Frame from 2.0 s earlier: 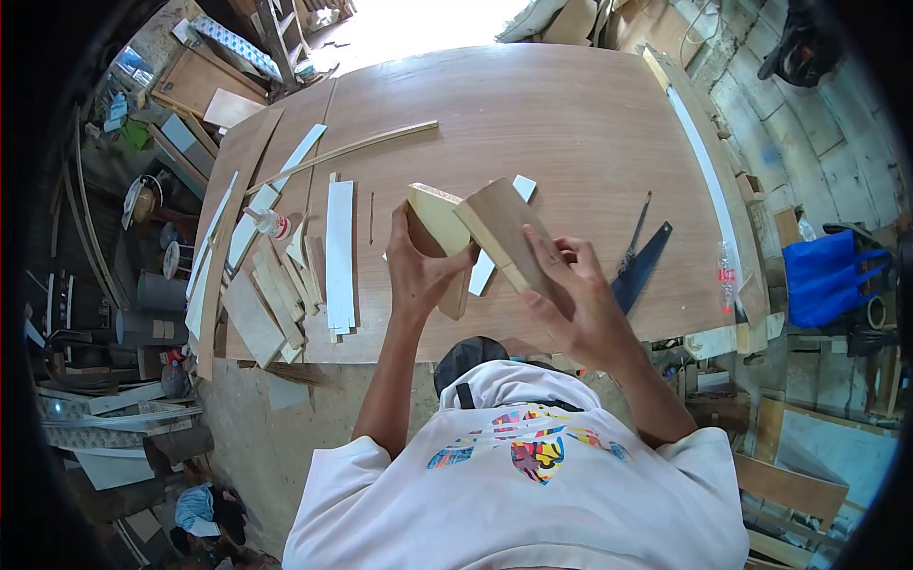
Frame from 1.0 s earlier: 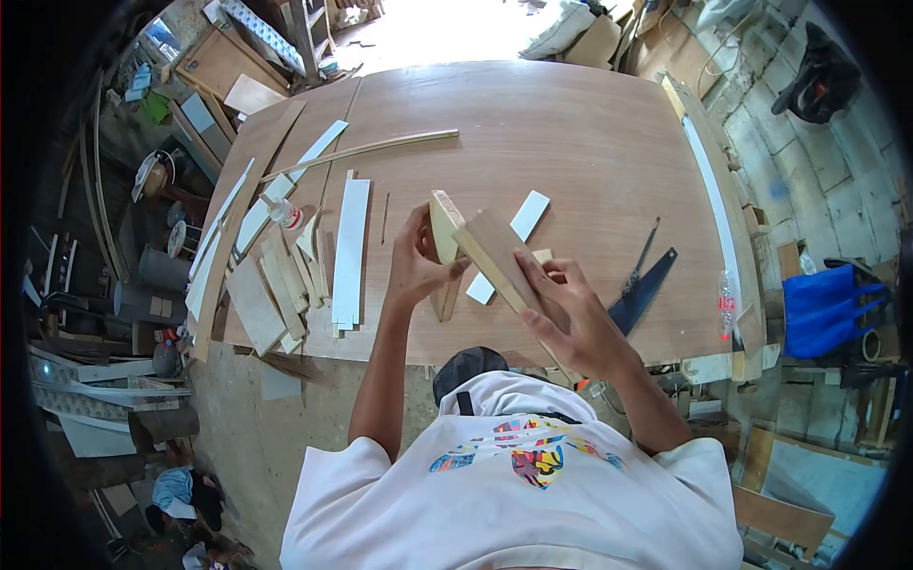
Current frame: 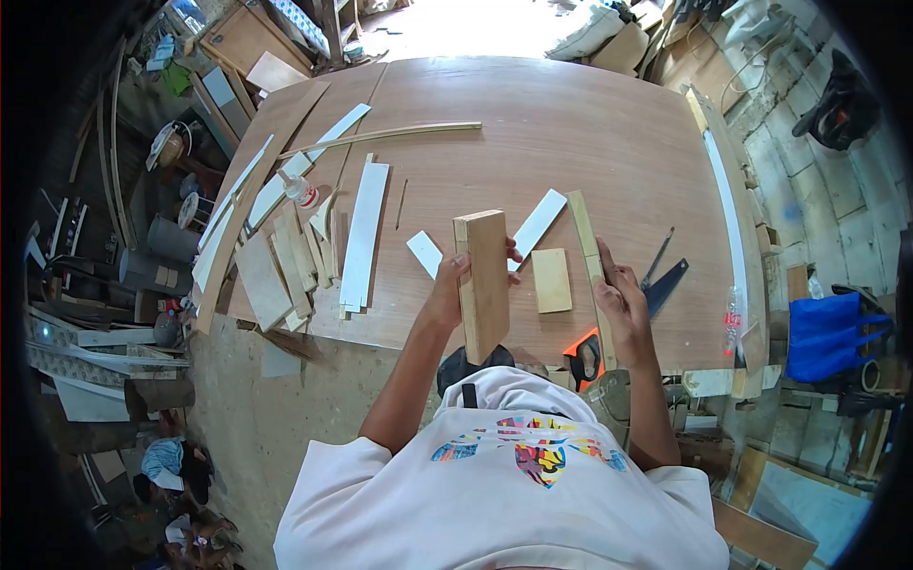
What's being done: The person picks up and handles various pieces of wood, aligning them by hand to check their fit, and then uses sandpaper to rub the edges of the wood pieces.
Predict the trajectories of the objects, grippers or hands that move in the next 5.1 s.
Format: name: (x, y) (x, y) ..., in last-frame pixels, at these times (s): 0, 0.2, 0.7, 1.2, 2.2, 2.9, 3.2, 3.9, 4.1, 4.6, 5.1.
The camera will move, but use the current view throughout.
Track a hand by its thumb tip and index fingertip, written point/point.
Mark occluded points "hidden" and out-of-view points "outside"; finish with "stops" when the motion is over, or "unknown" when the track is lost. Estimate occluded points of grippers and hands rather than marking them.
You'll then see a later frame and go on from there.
light plywood block: (482, 282) (472, 285) (484, 278) (498, 256) (491, 259) (497, 250) (474, 243) (457, 236) (467, 256) (464, 242) (484, 254)
sanding block with reddish sandpaper: (591, 278) (595, 278) (550, 286) (562, 270) (593, 187) (541, 221) (534, 226) (507, 275) (544, 244) (540, 237) (529, 213)
left hand: (471, 257)/(506, 220) (420, 245)/(467, 199) (421, 237)/(498, 197) (460, 228)/(482, 229) (454, 207)/(491, 230) (474, 219)/(464, 223) (450, 210)/(447, 220) (428, 215)/(469, 235) (426, 206)/(466, 231) (419, 195)/(465, 221) (443, 207)/(476, 229)
right hand: (596, 285)/(599, 242) (601, 287)/(604, 246) (539, 328)/(537, 287) (534, 323)/(540, 284) (585, 219)/(601, 165) (540, 237)/(558, 188) (534, 276)/(550, 221) (523, 337)/(515, 266) (550, 293)/(554, 226) (540, 294)/(555, 228) (527, 264)/(547, 207)

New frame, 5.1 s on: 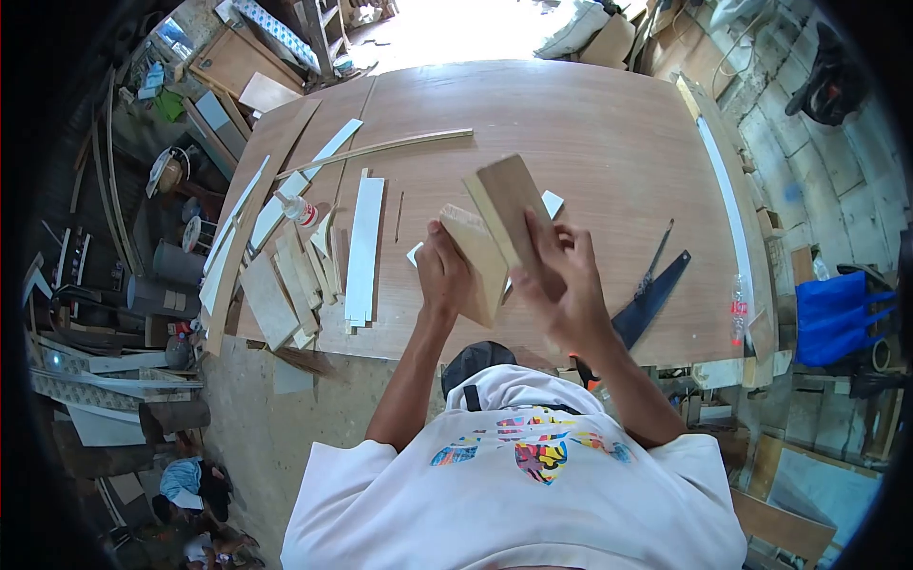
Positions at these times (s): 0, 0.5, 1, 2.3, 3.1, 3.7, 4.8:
light plywood block: (476, 266) (441, 272) (439, 274) (384, 246) (376, 273) (388, 268) (352, 240)
sanding block with reddish sandpaper: (515, 224) (535, 280) (486, 264) (414, 211) (380, 241) (381, 262) (361, 243)
left hand: (431, 224)/(467, 241) (430, 251)/(452, 255) (388, 259)/(422, 247) (356, 254)/(382, 259) (351, 261)/(383, 263) (350, 277)/(382, 278) (348, 275)/(361, 273)
right hand: (517, 275)/(533, 216) (552, 281)/(524, 286) (458, 324)/(488, 259) (410, 258)/(428, 205) (391, 290)/(393, 244) (397, 309)/(389, 262) (357, 269)/(381, 232)

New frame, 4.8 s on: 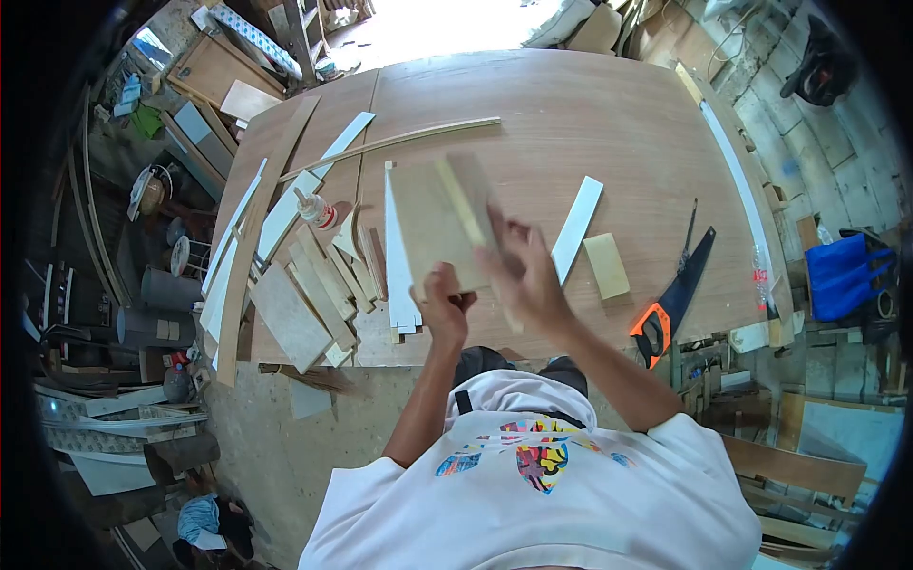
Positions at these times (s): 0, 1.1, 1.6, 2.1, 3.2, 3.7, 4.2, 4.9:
light plywood block: (432, 228) (491, 258) (490, 256) (504, 275) (473, 286) (477, 283) (477, 293) (477, 236)
sanding block with reddish sandpaper: (474, 225) (518, 186) (553, 229) (576, 218) (500, 243) (488, 196) (477, 231) (470, 292)
left hand: (434, 269)/(442, 267) (503, 306)/(501, 320) (452, 286)/(497, 280) (462, 301)/(489, 281) (477, 256)/(495, 277) (477, 251)/(495, 271) (452, 243)/(466, 258) (454, 264)/(452, 257)
right hand: (478, 255)/(492, 213) (517, 182)/(521, 171) (550, 257)/(542, 233) (548, 257)/(548, 229) (510, 333)/(524, 238) (513, 278)/(506, 199) (514, 309)/(491, 238) (511, 334)/(481, 280)

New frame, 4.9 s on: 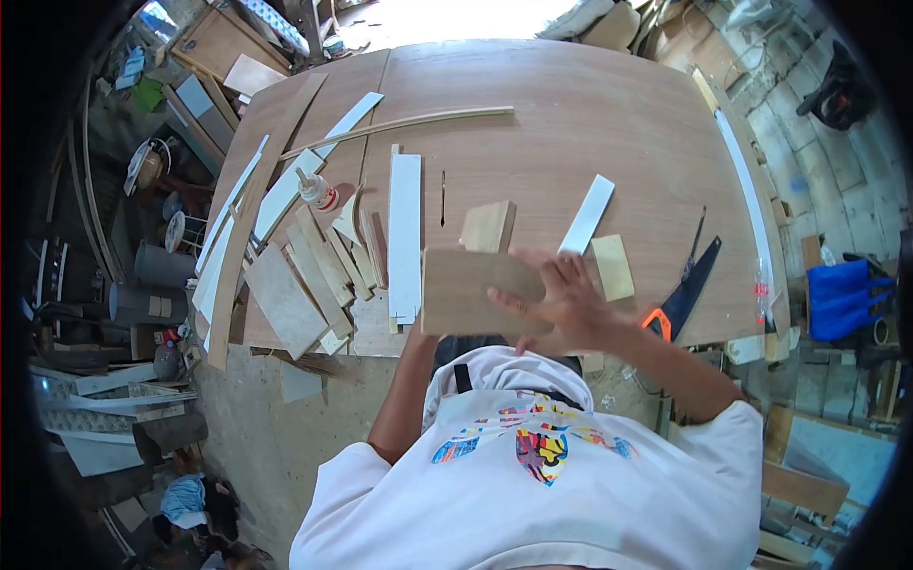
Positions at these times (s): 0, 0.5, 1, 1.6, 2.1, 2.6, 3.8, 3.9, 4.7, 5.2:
light plywood block: (488, 231) (500, 240) (502, 303) (486, 277) (494, 309) (479, 313) (487, 298) (486, 300) (452, 306) (398, 291)
sanding block with reddish sandpaper: (482, 292) (492, 290) (514, 246) (579, 279) (578, 283) (583, 279) hidden hidden (585, 298) (585, 298)
left hand: (463, 259)/(459, 250) (473, 267)/(471, 272) (484, 270)/(482, 270) (473, 275)/(491, 302) (476, 285)/(495, 320) (449, 288)/(473, 302) (460, 286)/(430, 252) (460, 289)/(430, 251) (433, 320)/(438, 321) (386, 308)/(373, 314)
right hand: (520, 338)/(496, 282) (519, 340)/(499, 287) (535, 308)/(522, 252) (560, 310)/(581, 278) (569, 316)/(595, 278) (548, 291)/(557, 263) (540, 298)/(545, 266) (537, 304)/(538, 272) (612, 300)/(624, 288) (606, 295)/(629, 274)

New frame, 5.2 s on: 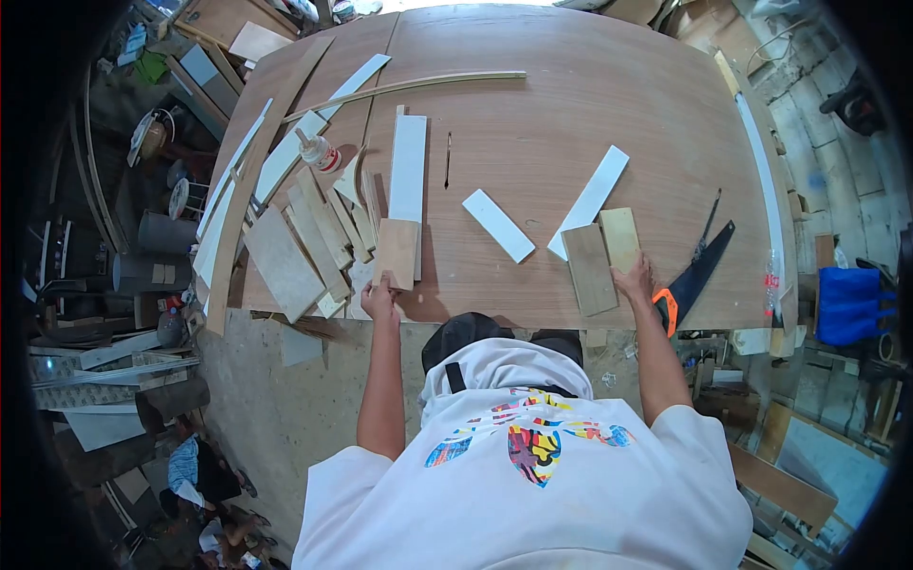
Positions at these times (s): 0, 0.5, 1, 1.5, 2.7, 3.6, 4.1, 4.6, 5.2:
light plywood block: (397, 254) (415, 254) stops
sanding block with reddish sandpaper: (589, 269) (589, 269) (589, 269) (587, 258) (539, 175) (545, 202) (545, 190) (578, 208) (557, 198)
pale yellowish plywood block: (621, 239) (592, 229) (485, 236) (466, 234) (520, 217) (515, 218) (515, 211) (484, 229) (493, 262)
left hand: (384, 271)/(372, 277) (456, 256)/(453, 245) (510, 245)/(478, 227) (499, 272)/(450, 216) (511, 264)/(499, 185) (518, 261)/(500, 187) (516, 264)/(502, 189) (496, 263)/(489, 186) (433, 212)/(509, 195)
right hand: (613, 269)/(638, 250) (599, 255)/(593, 247) (518, 304)/(513, 268) (569, 289)/(602, 249) (557, 184)/(529, 176) (557, 196)/(538, 177) (557, 193)/(540, 175) (590, 224)/(575, 196) (551, 286)/(581, 197)

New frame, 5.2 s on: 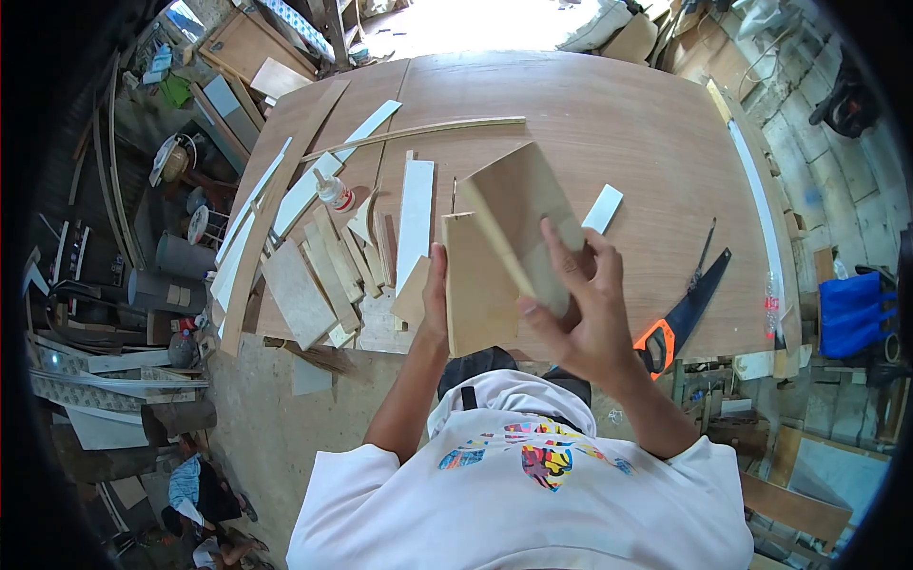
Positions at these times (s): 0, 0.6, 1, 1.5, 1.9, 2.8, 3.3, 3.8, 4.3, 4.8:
sanding block with reddish sandpaper: (525, 228) (512, 198) (527, 193) (529, 178) (533, 178) (527, 192) (534, 203) (524, 190) (494, 205) (512, 185)
pale yellowish plywood block: (479, 288) (494, 308) (497, 304) (498, 293) (489, 292) (503, 287) (490, 274) (494, 277) (490, 302) (493, 252)
left hand: (428, 245)/(497, 231) (468, 249)/(525, 259) (475, 250)/(530, 266) (481, 250)/(528, 262) (462, 246)/(519, 255) (463, 250)/(504, 245) (451, 244)/(507, 244) (463, 249)/(509, 248) (465, 245)/(500, 261) (487, 266)/(501, 233)
right hand: (525, 305)/(547, 226) (517, 246)/(530, 187) (523, 239)/(538, 187) (515, 229)/(537, 177) (519, 233)/(545, 180) (511, 248)/(535, 192) (532, 223)/(550, 187) (525, 239)/(545, 184) (496, 260)/(512, 196) (514, 230)/(529, 183)

